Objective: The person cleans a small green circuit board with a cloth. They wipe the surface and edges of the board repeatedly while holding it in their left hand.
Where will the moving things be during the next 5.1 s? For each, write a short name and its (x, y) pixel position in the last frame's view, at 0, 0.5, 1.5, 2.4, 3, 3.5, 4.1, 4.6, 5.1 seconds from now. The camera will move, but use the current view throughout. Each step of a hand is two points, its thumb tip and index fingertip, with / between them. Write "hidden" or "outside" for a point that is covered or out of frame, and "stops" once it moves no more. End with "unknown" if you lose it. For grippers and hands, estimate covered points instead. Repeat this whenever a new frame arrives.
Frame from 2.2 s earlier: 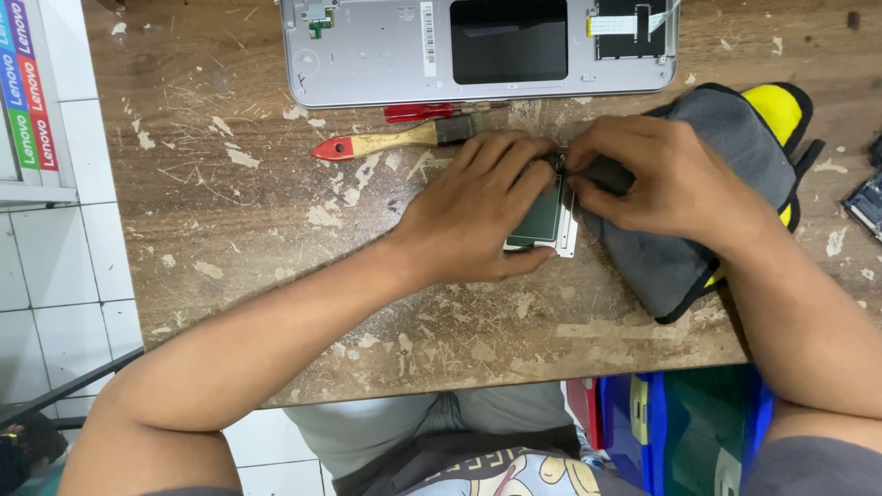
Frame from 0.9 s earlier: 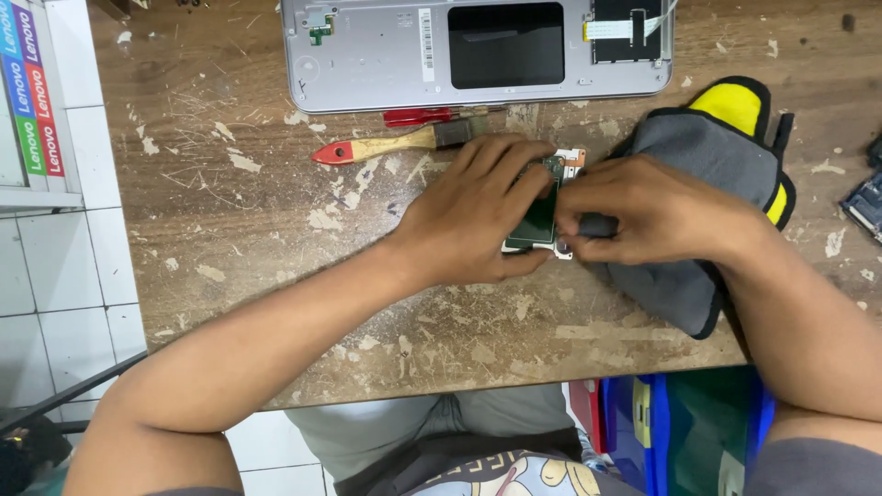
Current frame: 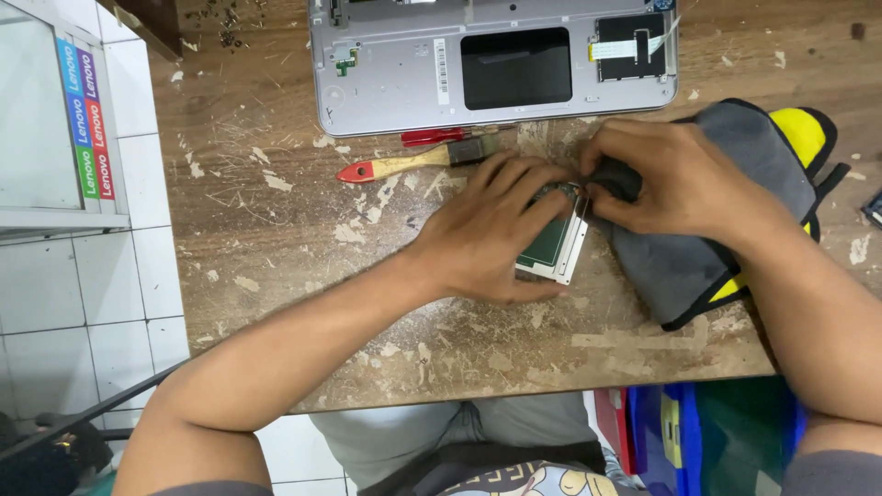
gray and yellow cloth: (711, 209) (730, 196) (735, 193) (735, 197) (738, 198) (735, 204) (730, 205) stops
left hand: (561, 295)/(563, 211) (546, 293)/(574, 207) (562, 266)/(567, 191) (558, 262)/(562, 202) (560, 261)/(561, 202) (562, 262)/(563, 200) (558, 264)/(563, 201) (558, 259)/(562, 199) (551, 258)/(562, 206)
right hand: (604, 188)/(594, 177) (602, 222)/(598, 210) (594, 186)/(590, 168) (595, 195)/(592, 187) (594, 211)/(592, 209) (592, 233)/(596, 226) (597, 257)/(600, 255) (592, 242)/(594, 231) (592, 242)/(591, 234)

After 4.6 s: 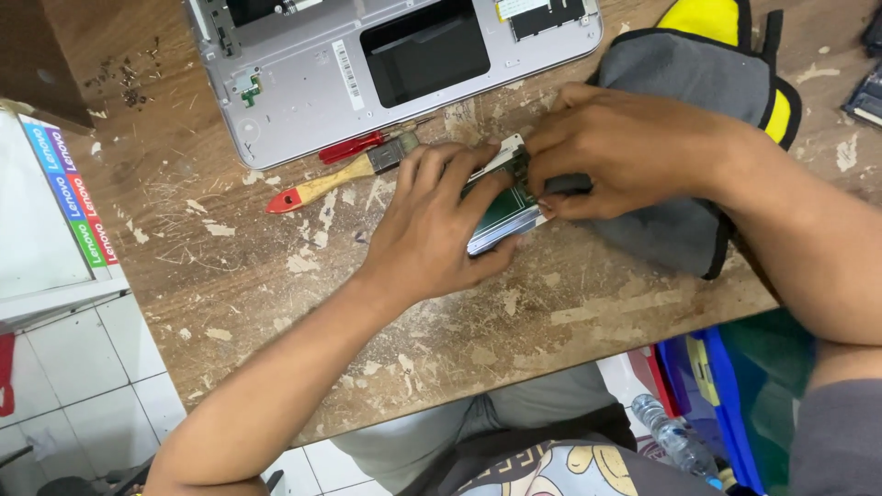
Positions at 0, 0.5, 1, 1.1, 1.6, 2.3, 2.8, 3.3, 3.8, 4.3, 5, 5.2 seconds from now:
gray and yellow cloth: (682, 141) (677, 142) (677, 140) (677, 139) (680, 138) (685, 138) (675, 142) (686, 137) (683, 138) (660, 156) stops
left hand: (518, 240)/(505, 178) (510, 241)/(506, 186) (503, 256)/(521, 201) (505, 261)/(525, 204) (516, 242)/(514, 185) (513, 242)/(512, 190) (505, 245)/(513, 203) (483, 231)/(518, 215) (497, 212)/(503, 171) (502, 208)/(500, 172) stops
right hand: (548, 215)/(548, 202) (547, 215)/(545, 207) (534, 153)/(527, 145) (532, 147)/(528, 136) (536, 163)/(529, 151) (557, 213)/(570, 202) (532, 148)/(525, 140) (543, 161)/(538, 155) (553, 205)/(556, 200) (524, 223)/(534, 217) (519, 131)/(519, 118) (522, 148)/(517, 136)

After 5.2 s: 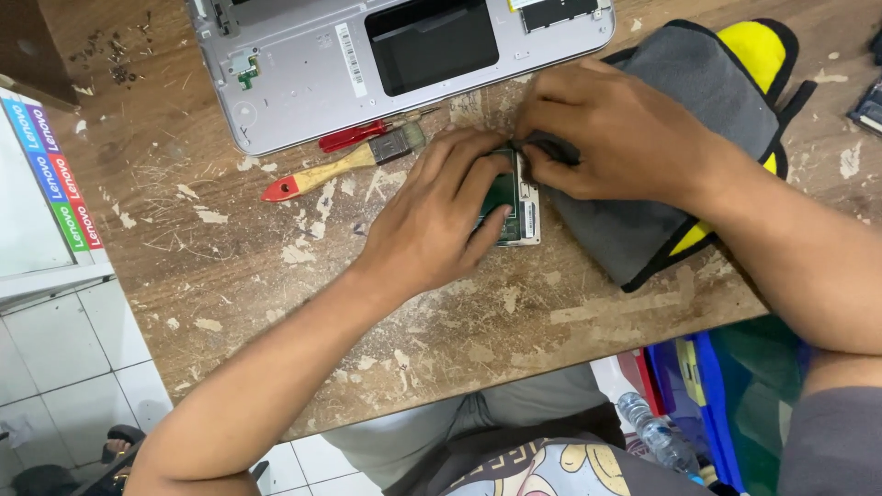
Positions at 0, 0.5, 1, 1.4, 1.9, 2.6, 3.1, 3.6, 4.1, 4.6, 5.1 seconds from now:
gray and yellow cloth: (671, 152) (675, 153) (664, 164) (661, 167) (658, 171) (661, 167) (665, 161) (682, 145) (674, 149) (667, 156) (679, 150)
right hand: (528, 144)/(523, 131) (535, 202)/(531, 193) (540, 244)/(550, 239) (546, 255)/(548, 248) (548, 265)/(549, 260) (538, 252)/(535, 242) (532, 233)/(534, 222) (536, 187)/(533, 173) (531, 204)/(533, 194) (527, 221)/(532, 213) (527, 161)/(528, 151)

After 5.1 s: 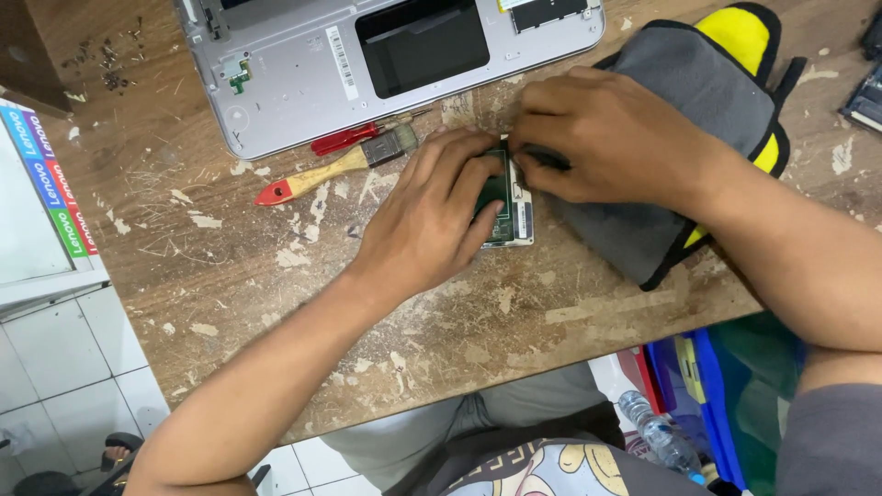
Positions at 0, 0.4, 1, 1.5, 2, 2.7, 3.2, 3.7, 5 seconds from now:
gray and yellow cloth: (670, 147) (667, 151) (667, 149) (664, 151) (665, 154) (649, 165) (669, 151) (651, 164) (662, 151)
right hand: (519, 161)/(520, 151) (521, 197)/(523, 187) (516, 168)/(523, 156) (517, 130)/(522, 116) (518, 184)/(520, 169) (523, 248)/(534, 242) (519, 167)/(519, 159) (516, 241)/(535, 234) (517, 131)/(517, 122)

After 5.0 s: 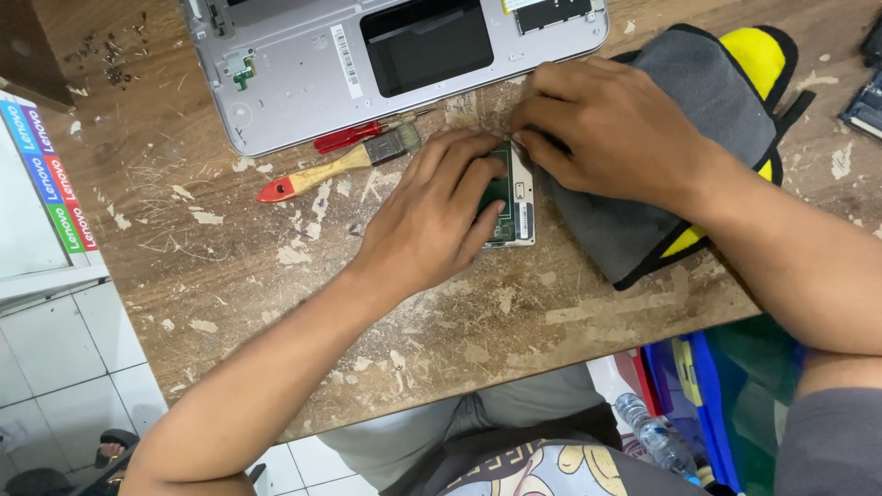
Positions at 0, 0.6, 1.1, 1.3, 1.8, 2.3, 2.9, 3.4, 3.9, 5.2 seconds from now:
gray and yellow cloth: (664, 153) (664, 153) (665, 152) (658, 153) (645, 161) (650, 159) (637, 166) (648, 156) stops
right hand: (520, 131)/(520, 122) (514, 184)/(517, 176) (528, 207)/(526, 204) (524, 168)/(518, 166) (524, 173)/(518, 175) (531, 173)/(527, 178) (516, 231)/(533, 232) (530, 156)/(540, 166) (529, 222)/(547, 227) (531, 171)/(564, 177)

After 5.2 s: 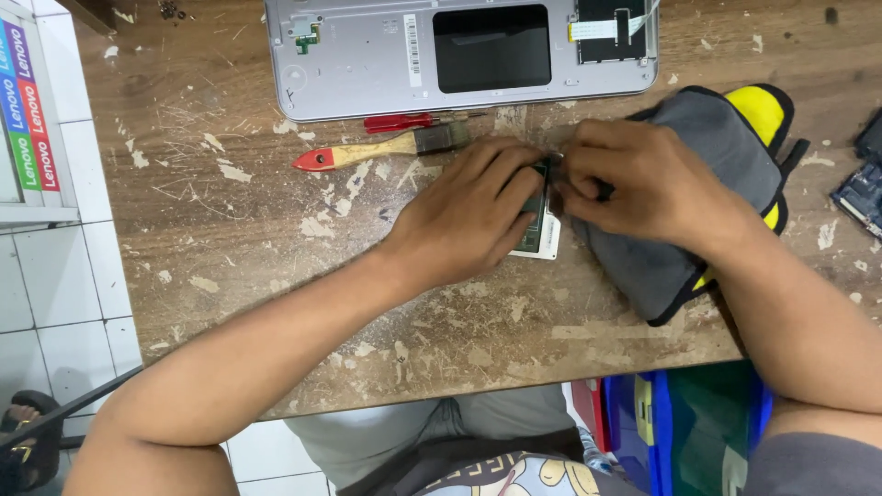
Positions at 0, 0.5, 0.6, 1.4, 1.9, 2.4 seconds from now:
right hand: (566, 192)/(601, 201) (557, 226)/(586, 238) (554, 217)/(586, 227) (557, 197)/(593, 207) (546, 213)/(585, 220) (550, 209)/(584, 218)

